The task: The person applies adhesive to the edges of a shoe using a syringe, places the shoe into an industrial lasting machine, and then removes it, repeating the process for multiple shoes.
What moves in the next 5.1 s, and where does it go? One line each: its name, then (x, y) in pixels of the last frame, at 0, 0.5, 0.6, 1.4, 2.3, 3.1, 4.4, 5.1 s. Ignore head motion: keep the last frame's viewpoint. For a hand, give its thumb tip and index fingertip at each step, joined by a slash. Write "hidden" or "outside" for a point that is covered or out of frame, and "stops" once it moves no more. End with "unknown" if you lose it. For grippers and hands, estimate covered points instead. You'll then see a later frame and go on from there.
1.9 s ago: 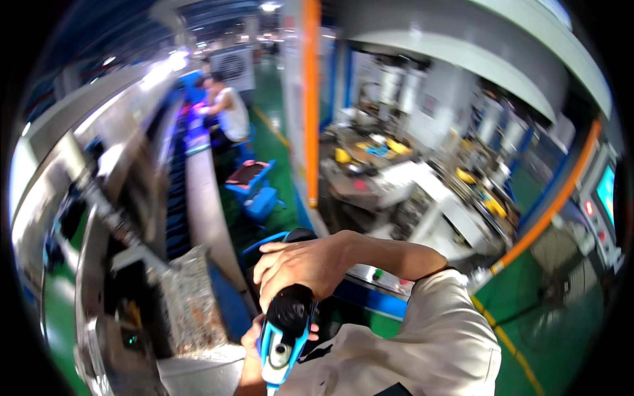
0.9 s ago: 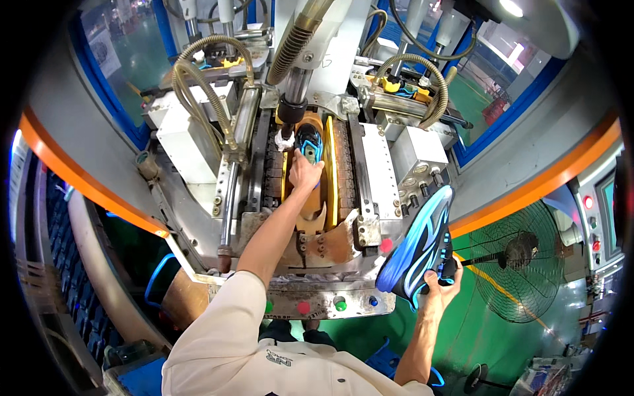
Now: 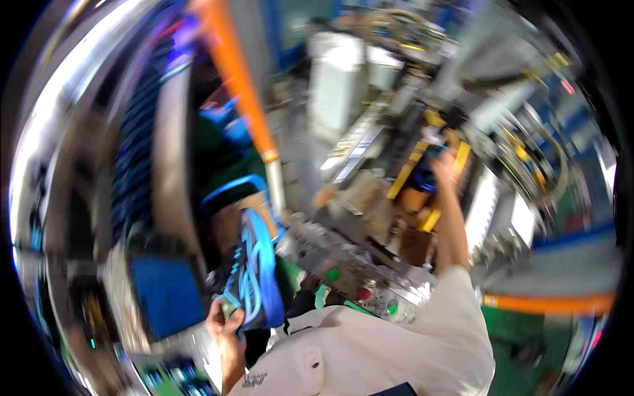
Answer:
black and blue sneaker: (250, 272) (235, 337) (216, 357) (156, 374) (153, 369) stops
black and blue sneaker: hidden hidden hidden (42, 251) (49, 249) (415, 257) (441, 178) hidden
black and blue sneaker: (539, 169) (539, 169) (539, 169) (539, 169) (539, 169) (539, 169) (293, 223) (205, 376)
left hand: (240, 311)/(232, 295) (245, 344)/(241, 337) (229, 362)/(227, 357) (161, 373)/(165, 380) (136, 347)/(134, 316) (403, 274)/(402, 232) (250, 279)/(241, 252) (222, 370)/(223, 370)
right hand: (431, 158)/(449, 152) (321, 224)/(318, 219) (307, 210)/(305, 203) (42, 273)/(36, 289) unknown

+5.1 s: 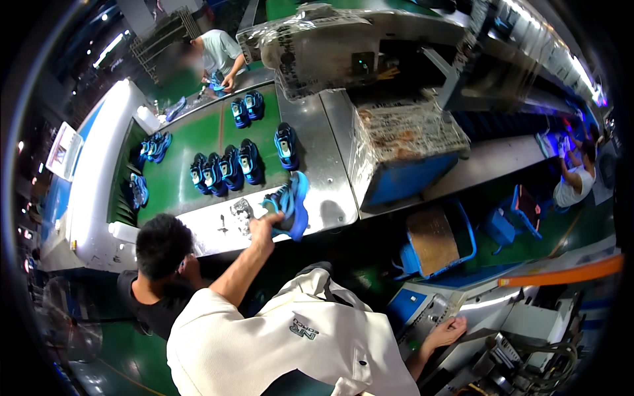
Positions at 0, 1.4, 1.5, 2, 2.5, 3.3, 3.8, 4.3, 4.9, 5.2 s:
black and blue sneaker: (288, 206) (281, 146) (283, 153) stops
black and blue sneaker: hidden outside outside (443, 287) outside outside outside outside stops
black and blue sneaker: hidden hidden hidden hidden outside outside (490, 353) (389, 307) (264, 115) (267, 98)
left hand: (282, 215)/(279, 214) (285, 156)/(275, 143) (302, 162)/(301, 155) (427, 260)/(437, 293) outside outside (445, 312)/(453, 293) (351, 289)/(353, 276) (271, 132)/(269, 133) (273, 110)/(264, 111)
right hand: (456, 318)/(463, 314) outside outside (515, 279)/(520, 280) outside outside outside (420, 339)/(426, 335) (455, 47)/(454, 33) outside

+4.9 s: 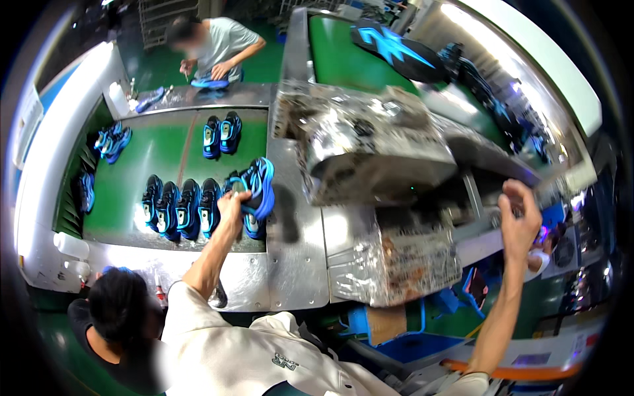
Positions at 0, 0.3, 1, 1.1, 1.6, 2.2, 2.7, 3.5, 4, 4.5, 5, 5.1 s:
black and blue sneaker: (254, 187) (249, 143) hidden hidden hidden hidden hidden hidden (237, 141) stops
black and blue sneaker: (398, 52) (393, 52) (425, 59) (451, 101) outside outside outside outside outside stops
black and blue sneaker: hidden hidden hidden hidden hidden outside outside (381, 369) (305, 345) (264, 218) (258, 219) (254, 224)
black and blue sneaker: hidden hidden hidden hidden hidden hidden hidden hidden hidden (407, 44) (374, 34) (380, 37)
left hand: (250, 193)/(245, 191) (248, 149)/(236, 145) (316, 250)/(323, 248) (341, 261)/(364, 266) outside outside outside (373, 387)/(373, 370) (302, 360)/(300, 350) (263, 228)/(246, 213) (258, 259)/(246, 243) (264, 273)/(258, 262)
right hand: (503, 202)/(509, 187) (431, 77)/(433, 50) (445, 112)/(461, 68) (476, 161)/(502, 118) outside outside unknown

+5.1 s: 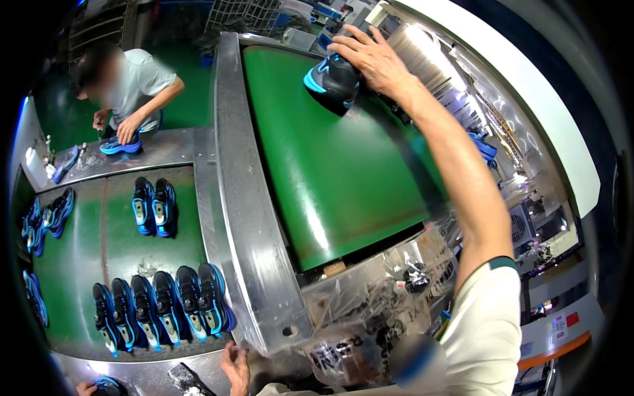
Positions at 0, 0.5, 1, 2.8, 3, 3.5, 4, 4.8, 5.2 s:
black and blue sneaker: hidden hidden hidden outside outside outside (198, 301) (174, 235) (174, 235)
black and blue sneaker: (335, 75) (525, 159) outside outside hidden hidden hidden hidden hidden
black and blue sneaker: (493, 188) (493, 188) (493, 188) (493, 188) (493, 188) (493, 188) (493, 188) (472, 181) (512, 329)
left hand: (242, 354)/(230, 345) (345, 380)/(348, 365) outside outside outside outside (207, 319)/(201, 315) (232, 336)/(221, 326) outside/(422, 392)
right hand: (360, 57)/(334, 43) (508, 198)/(532, 169) outside outside outside outside (501, 314)/(514, 302) (484, 177)/(494, 153) (544, 361)/(555, 341)

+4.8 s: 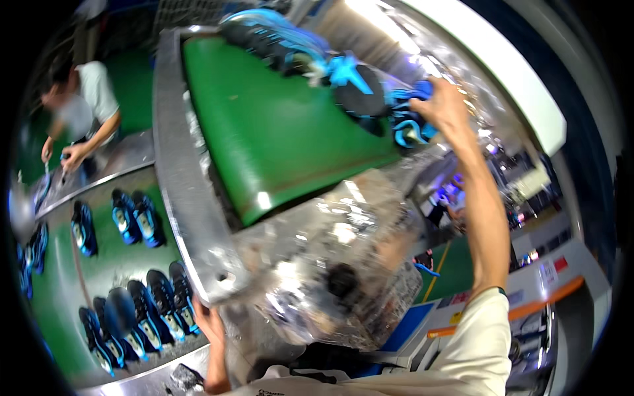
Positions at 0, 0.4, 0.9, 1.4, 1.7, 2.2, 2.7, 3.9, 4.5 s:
black and blue sneaker: hidden hidden outside outside outside outside outside (229, 311) hidden
black and blue sneaker: (412, 114) (493, 255) outside outside outside outside outside hidden hidden
black and blue sneaker: (355, 87) (355, 87) (355, 87) (355, 87) (355, 87) (355, 87) (355, 87) (355, 87) (482, 180)
left hand: (213, 301)/(202, 293) (401, 361)/(408, 330) outside outside outside outside outside/(393, 388) (221, 310)/(198, 302) (318, 353)/(315, 340)
right hand: (419, 105)/(428, 85) (530, 280)/(537, 259) outside outside outside outside outside (451, 196)/(455, 178) (501, 190)/(510, 178)

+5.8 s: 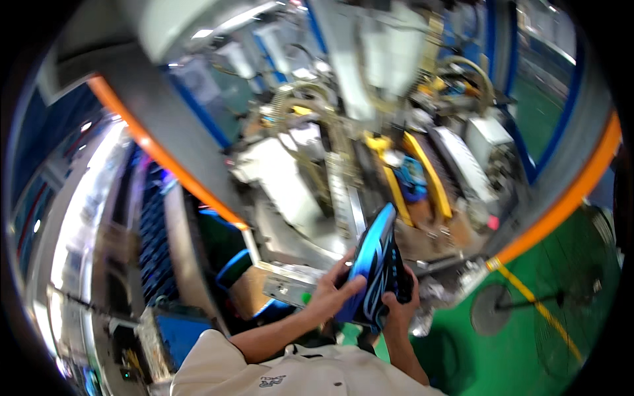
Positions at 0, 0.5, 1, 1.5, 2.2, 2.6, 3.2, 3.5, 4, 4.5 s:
black and blue sneaker: (410, 178) (371, 163) (261, 213) (203, 302) outside outside outside outside hidden hidden
black and blue sneaker: (376, 269) (465, 263) (370, 174) (337, 175) stops
black and blue sneaker: (93, 384) (93, 384) (93, 384) (93, 384) (93, 384) (93, 384) (100, 384) (78, 356) (162, 314) (371, 258)
left hand: (362, 278)/(354, 250) (383, 183)/(362, 170) (269, 247)/(277, 239) (211, 339)/(217, 333) outside outside outside outside/(197, 394) (160, 338)/(170, 314) (339, 277)/(342, 246)
right hand: (387, 297)/(404, 269) (469, 281)/(499, 268) (379, 163)/(396, 153) (321, 212)/(321, 196) (156, 279)/(151, 276) (90, 358)/(81, 361) (105, 384)/(93, 379) (65, 351)/(58, 336) (146, 287)/(149, 272) (373, 287)/(395, 267)

